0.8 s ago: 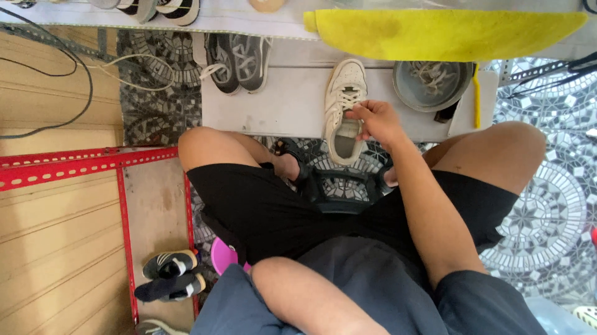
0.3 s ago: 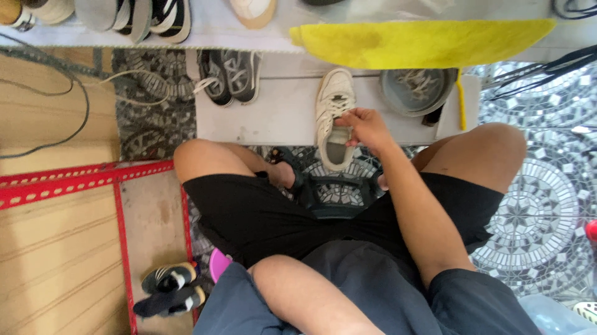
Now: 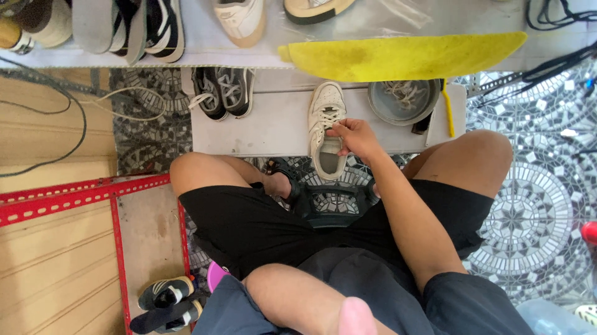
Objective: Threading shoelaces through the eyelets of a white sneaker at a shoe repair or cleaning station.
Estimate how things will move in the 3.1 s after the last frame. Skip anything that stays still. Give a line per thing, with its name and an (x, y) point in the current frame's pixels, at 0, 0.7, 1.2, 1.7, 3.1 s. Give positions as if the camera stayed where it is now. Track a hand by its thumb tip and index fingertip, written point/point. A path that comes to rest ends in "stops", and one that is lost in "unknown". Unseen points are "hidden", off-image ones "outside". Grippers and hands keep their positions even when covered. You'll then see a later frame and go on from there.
left hand: (288, 232)/(321, 213) outside (327, 150)/(316, 142) (322, 143)/(316, 135) (307, 142)/(310, 137)
right hand: (334, 126)/(331, 129) (334, 128)/(332, 130) (330, 130)/(330, 133) (330, 134)/(331, 137) (319, 136)/(320, 138)

